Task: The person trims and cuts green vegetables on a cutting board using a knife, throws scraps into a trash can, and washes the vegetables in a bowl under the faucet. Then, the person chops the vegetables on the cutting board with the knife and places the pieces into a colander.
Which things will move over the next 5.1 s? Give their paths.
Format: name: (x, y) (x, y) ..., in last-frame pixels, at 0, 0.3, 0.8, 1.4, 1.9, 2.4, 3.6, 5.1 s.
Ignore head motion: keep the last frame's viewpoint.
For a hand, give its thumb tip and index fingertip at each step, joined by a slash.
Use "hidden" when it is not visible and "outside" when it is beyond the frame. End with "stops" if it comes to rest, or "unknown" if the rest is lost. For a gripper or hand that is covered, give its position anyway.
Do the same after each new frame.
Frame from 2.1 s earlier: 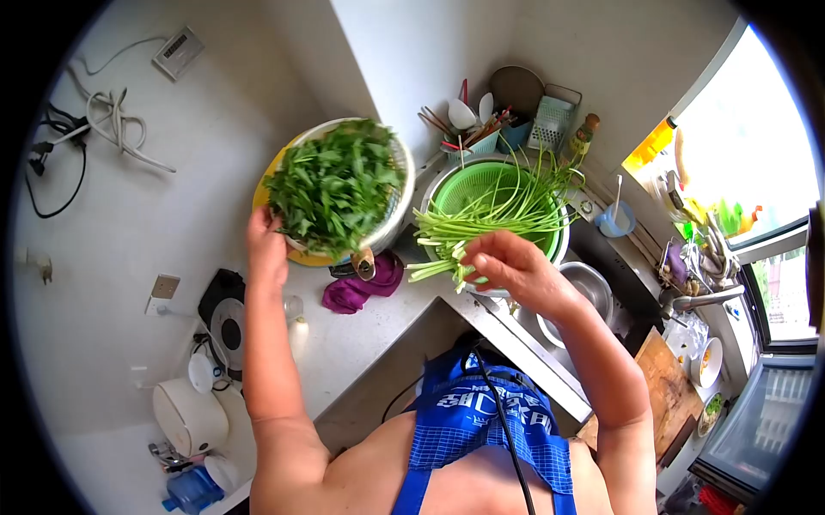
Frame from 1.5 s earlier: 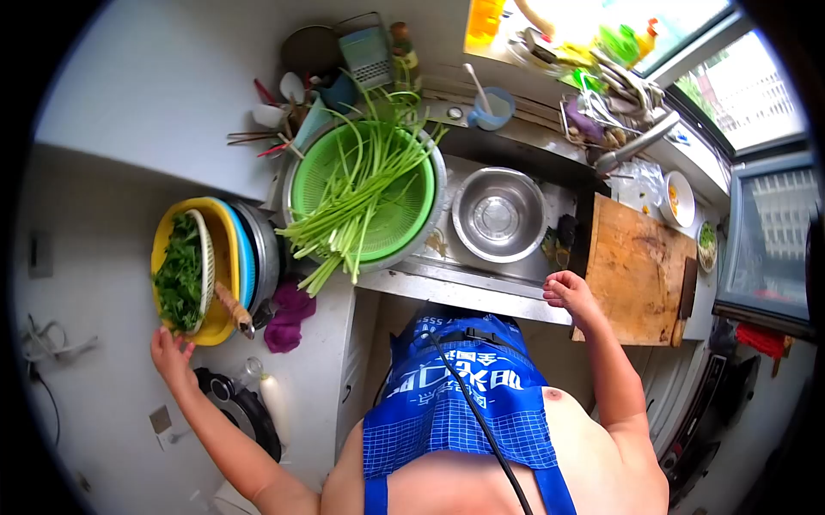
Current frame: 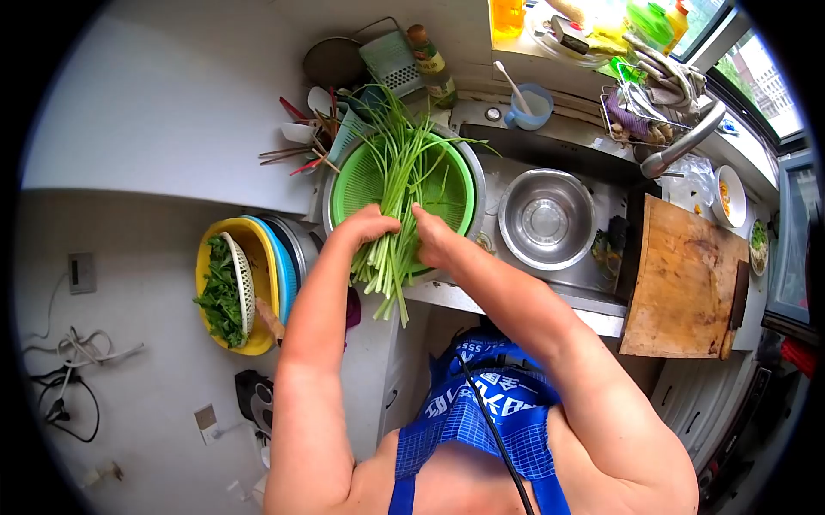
bunch of green vegetable stalks: (397, 206) (396, 205) (397, 184) (521, 177) (725, 271) (726, 280) (701, 280) (693, 284)
cleaver with wooden handle: (739, 303) (739, 303) (739, 303) (739, 303) (739, 303) (739, 303) (742, 320) (713, 312)
left hand: (395, 227)/(396, 225) (399, 227)/(405, 223) (411, 246)/(411, 212) (552, 289)/(535, 241) (702, 315)/(714, 293) (704, 303)/(717, 275) (674, 291)/(704, 251) (665, 292)/(675, 267)
right hand: (411, 198)/(398, 214) (404, 197)/(382, 211) (403, 202)/(385, 211) (513, 305)/(538, 228) (706, 319)/(730, 292) (711, 290)/(711, 279) (729, 359)/(741, 339) (710, 357)/(713, 352)

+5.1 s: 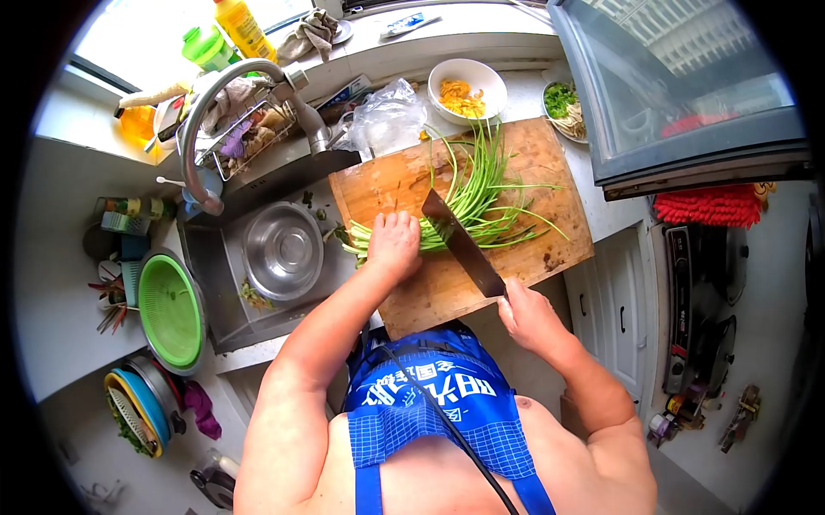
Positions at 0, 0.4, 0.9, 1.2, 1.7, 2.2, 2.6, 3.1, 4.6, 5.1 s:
bunch of green vegetable stalks: (451, 219) (451, 220) (449, 220) (454, 223) (460, 225) (461, 222) (462, 221) (465, 220) (439, 148) (378, 148)
cleaver with wooden handle: (465, 246) (453, 234) (447, 238) (479, 237) (542, 253) (523, 222) (513, 215) (594, 225) (584, 213) (584, 213)
left hand: (413, 252)/(409, 219) (413, 254)/(411, 229) (415, 257)/(411, 220) (449, 253)/(412, 180) (486, 261)/(494, 184) (478, 227)/(486, 207) (476, 229)/(486, 209) (477, 231)/(490, 205) (466, 138)/(457, 125) (394, 129)/(385, 126)
right hand: (501, 298)/(507, 288) (487, 278)/(495, 271) (479, 285)/(485, 275) (503, 296)/(510, 286) (541, 307)/(548, 303) (553, 274)/(558, 267) (538, 260)/(542, 255) (593, 270)/(601, 246) (523, 220)/(530, 206) (471, 239)/(474, 220)

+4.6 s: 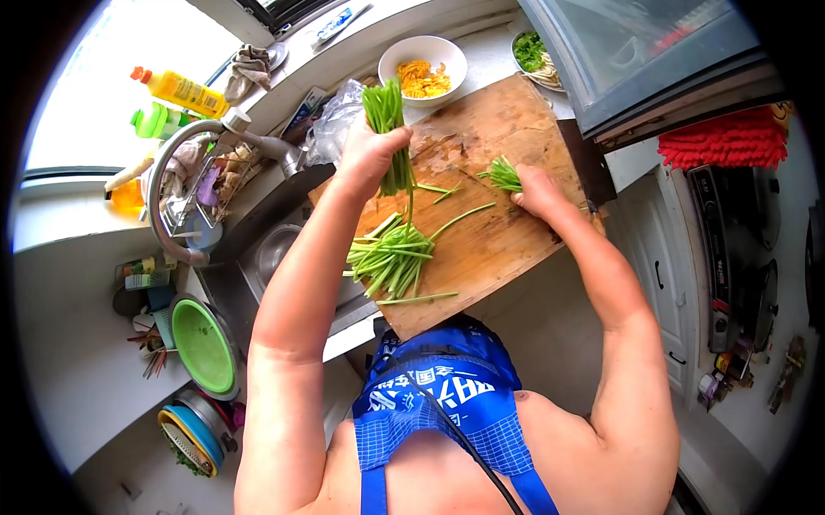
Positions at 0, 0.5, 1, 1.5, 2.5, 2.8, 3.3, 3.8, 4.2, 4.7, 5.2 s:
bunch of green vegetable stalks: (389, 144) (335, 159) (309, 169) (320, 188) (414, 255) (424, 263) (393, 263) (298, 271) stops
left hand: (410, 127)/(399, 116) (335, 141)/(329, 139) (289, 153)/(288, 149) (303, 169)/(297, 164) (398, 262)/(370, 224) (415, 262)/(391, 233) (368, 265)/(365, 247) (267, 271)/(272, 266) (279, 292)/(275, 286) (338, 264)/(328, 250) (388, 267)/(372, 251)
right hand: (516, 192)/(522, 175) (459, 226)/(458, 206) (465, 227)/(479, 211) (364, 230)/(369, 219) (456, 274)/(458, 268) (415, 260)/(410, 251) (376, 256)/(367, 257) (277, 263)/(293, 252) (351, 326)/(344, 312) (386, 230)/(388, 227) (422, 209)/(416, 194)

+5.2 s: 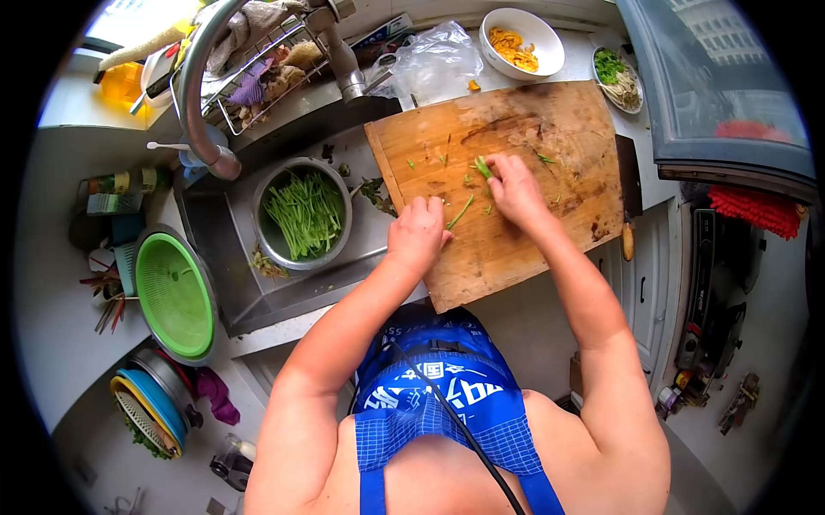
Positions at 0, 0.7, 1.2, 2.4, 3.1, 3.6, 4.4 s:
grey-beige dishcloth: (251, 28) (251, 28) (251, 28) (203, 24) (599, 206) (407, 153) (432, 116)
left hand: (445, 230)/(434, 208) (321, 220)/(315, 210) (188, 298)/(185, 293) (283, 257)/(264, 235) (282, 279)/(277, 272) (283, 261)/(278, 253) (276, 268)/(274, 260)
right hand: (492, 177)/(492, 160) (326, 216)/(320, 199) (386, 250)/(380, 242) (138, 49)/(173, 9) (584, 183)/(595, 168) (402, 195)/(384, 179) (432, 132)/(421, 108)

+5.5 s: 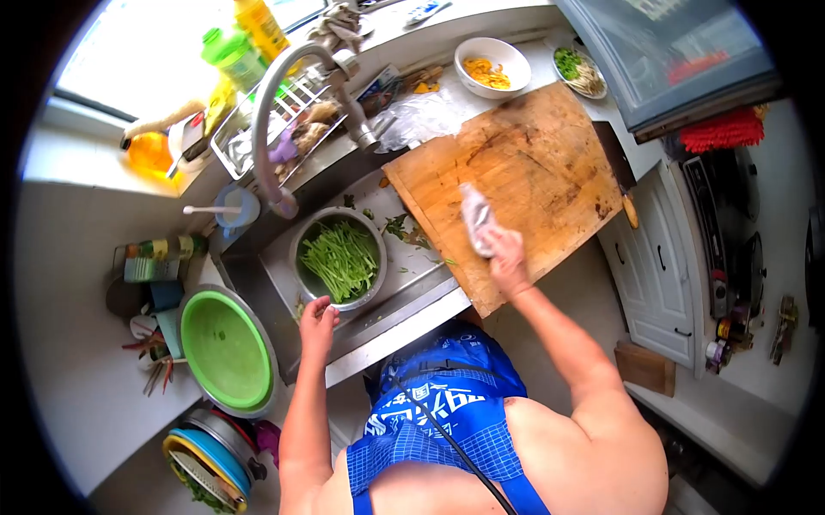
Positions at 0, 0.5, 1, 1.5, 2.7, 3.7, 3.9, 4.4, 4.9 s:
stainless steel bowl: (338, 259) (333, 261) (337, 258) (344, 257) (342, 258) (346, 264) (347, 264) (312, 278) (296, 281)
grey-beige dishcloth: (478, 219) (328, 106) (243, 133) stops
clump of vegetable scraps: (401, 229) (401, 229) (401, 229) (401, 229) hidden (401, 228) (397, 229) (380, 265) (380, 265)
left hand: (329, 304)/(326, 295) (334, 312)/(329, 303) (322, 309)/(314, 301) (323, 291)/(308, 285) (309, 289)/(295, 285) (319, 291)/(315, 292) (322, 297)/(318, 292) (303, 315)/(297, 308) (298, 318)/(291, 312)
right hand: (498, 251)/(481, 230) (353, 128)/(286, 115) (322, 104)/(306, 91) (394, 153)/(380, 132) (371, 258)/(372, 227) (412, 231)/(424, 211) (402, 248)/(409, 228) (377, 214)/(378, 202) (319, 275)/(313, 264)

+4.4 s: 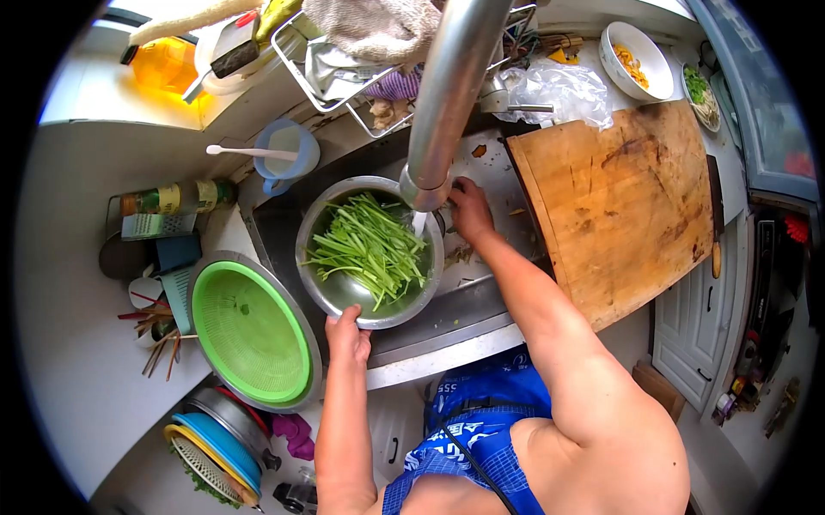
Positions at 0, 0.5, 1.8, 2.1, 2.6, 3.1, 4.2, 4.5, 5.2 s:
stainless steel bowl: (370, 252) (348, 252) (358, 240) (355, 240) (358, 248) (356, 246) (383, 239) (382, 240) (371, 230)
clump of vegetable scraps: (458, 251) (458, 251) (416, 299) stops
dark scouring pad: hidden hidden hidden (509, 182) (491, 190) stops
right hand: (465, 188)/(468, 173) (379, 249)/(372, 233) (417, 284)/(417, 275) (474, 213)/(473, 209) (436, 249)/(435, 247) (429, 242)/(430, 238) unknown

